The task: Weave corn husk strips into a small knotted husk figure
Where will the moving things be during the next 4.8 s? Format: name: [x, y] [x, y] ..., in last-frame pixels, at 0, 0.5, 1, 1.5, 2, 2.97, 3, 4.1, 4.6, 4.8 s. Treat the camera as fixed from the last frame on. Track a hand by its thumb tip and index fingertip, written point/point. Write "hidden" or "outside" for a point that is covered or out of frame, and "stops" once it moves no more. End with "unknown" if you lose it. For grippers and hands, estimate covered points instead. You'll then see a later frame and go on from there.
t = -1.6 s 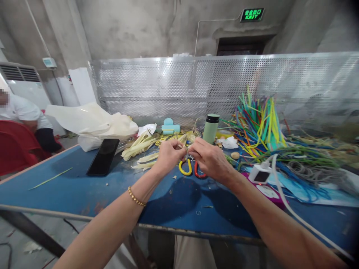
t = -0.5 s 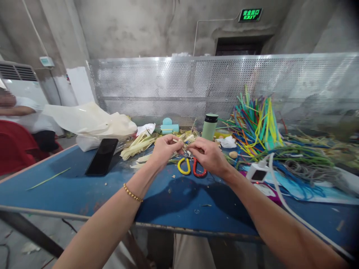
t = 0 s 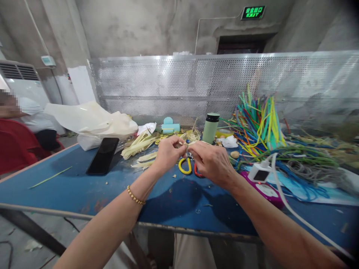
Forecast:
left hand: [187, 147]/[187, 147] [190, 155]/[190, 156] [194, 150]/[191, 147] [190, 148]/[189, 148] [187, 150]/[190, 150] [186, 151]/[186, 150] [185, 152]/[186, 150] [192, 149]/[190, 148] [189, 149]/[188, 149] [188, 150]/[188, 150]

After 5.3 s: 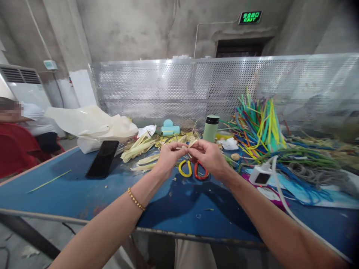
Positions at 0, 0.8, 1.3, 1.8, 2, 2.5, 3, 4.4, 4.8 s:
left hand: [191, 151]/[189, 149] [185, 155]/[193, 153] [188, 149]/[188, 151] [192, 154]/[191, 150] [191, 151]/[191, 153] [188, 149]/[191, 146] [194, 152]/[193, 153] [188, 154]/[188, 158] [188, 154]/[187, 159]
right hand: [187, 149]/[189, 151] [191, 151]/[197, 156] [189, 156]/[194, 160] [189, 153]/[195, 157] [190, 153]/[196, 157] [190, 152]/[196, 157] [189, 152]/[196, 157] [196, 145]/[191, 146] [191, 152]/[190, 154]

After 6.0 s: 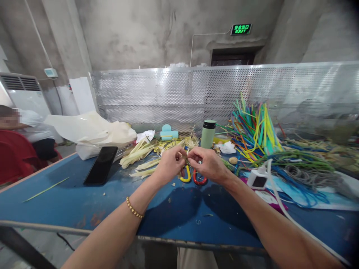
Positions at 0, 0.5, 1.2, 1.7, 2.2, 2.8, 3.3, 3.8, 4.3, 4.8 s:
left hand: [182, 162]/[187, 160] [185, 159]/[186, 157] [182, 153]/[181, 153] [182, 152]/[180, 152] [183, 153]/[180, 156] [183, 154]/[180, 158] [188, 152]/[183, 156] [187, 149]/[183, 155] [190, 152]/[185, 160] [187, 152]/[183, 155]
right hand: [191, 160]/[190, 163] [189, 157]/[185, 157] [193, 157]/[190, 158] [194, 159]/[194, 161] [190, 156]/[192, 159] [194, 154]/[195, 157] [195, 155]/[198, 158] [193, 158]/[196, 159] [191, 155]/[193, 159] [186, 154]/[189, 159]

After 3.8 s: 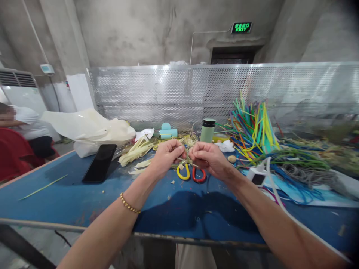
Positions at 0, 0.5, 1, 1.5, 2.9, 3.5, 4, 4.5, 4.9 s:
left hand: [187, 147]/[183, 153] [190, 149]/[185, 158] [186, 150]/[183, 153] [184, 153]/[182, 152] [188, 153]/[184, 152] [186, 155]/[183, 148] [181, 154]/[184, 155] [183, 155]/[183, 157] [184, 152]/[184, 153]
right hand: [193, 156]/[196, 157] [191, 153]/[193, 156] [186, 152]/[189, 156] [187, 155]/[190, 158] [184, 155]/[184, 156] [186, 152]/[186, 156] [186, 152]/[187, 155] [187, 153]/[187, 157] [188, 149]/[194, 157]

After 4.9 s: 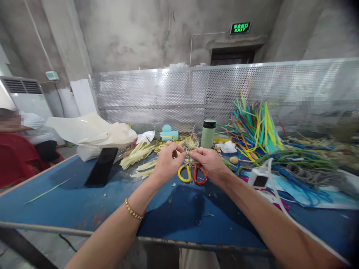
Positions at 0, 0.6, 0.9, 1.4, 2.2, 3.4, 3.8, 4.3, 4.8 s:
left hand: [184, 154]/[184, 155] [186, 157]/[186, 159] [183, 157]/[185, 160] [175, 158]/[175, 161] [184, 158]/[186, 161] [182, 159]/[184, 161] [184, 157]/[184, 159] [192, 161]/[190, 162] [180, 156]/[183, 154]
right hand: [188, 152]/[194, 160] [187, 152]/[191, 160] [187, 152]/[190, 159] [192, 150]/[196, 156] [191, 156]/[194, 163] [192, 147]/[199, 156] [185, 156]/[187, 155] [186, 153]/[190, 156] [190, 155]/[191, 155]

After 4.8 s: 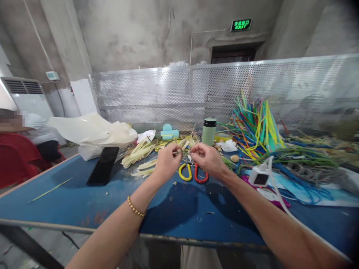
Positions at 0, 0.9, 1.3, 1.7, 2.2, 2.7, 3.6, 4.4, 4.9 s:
small knotted corn husk figure: [186, 154] [188, 153] [184, 156] [175, 151] [176, 148] [172, 144] [162, 140] [165, 142] [167, 142]
scissors with red and yellow handles: [192, 170] [192, 170] [192, 170] [192, 170] [189, 170] [200, 152] [192, 157] stops
left hand: [181, 155]/[183, 153] [187, 153]/[183, 163] [188, 156]/[186, 158] [176, 145]/[176, 148] [179, 142]/[180, 145] [175, 144]/[176, 146] [164, 141]/[166, 143] [167, 142]/[168, 146] [167, 142]/[170, 145]
right hand: [191, 154]/[192, 154] [191, 152]/[192, 156] [187, 158]/[186, 161] [179, 193]/[183, 197] [185, 168]/[189, 167] [196, 156]/[197, 158] [187, 163]/[182, 154] [189, 162]/[185, 155] [190, 162]/[186, 155]

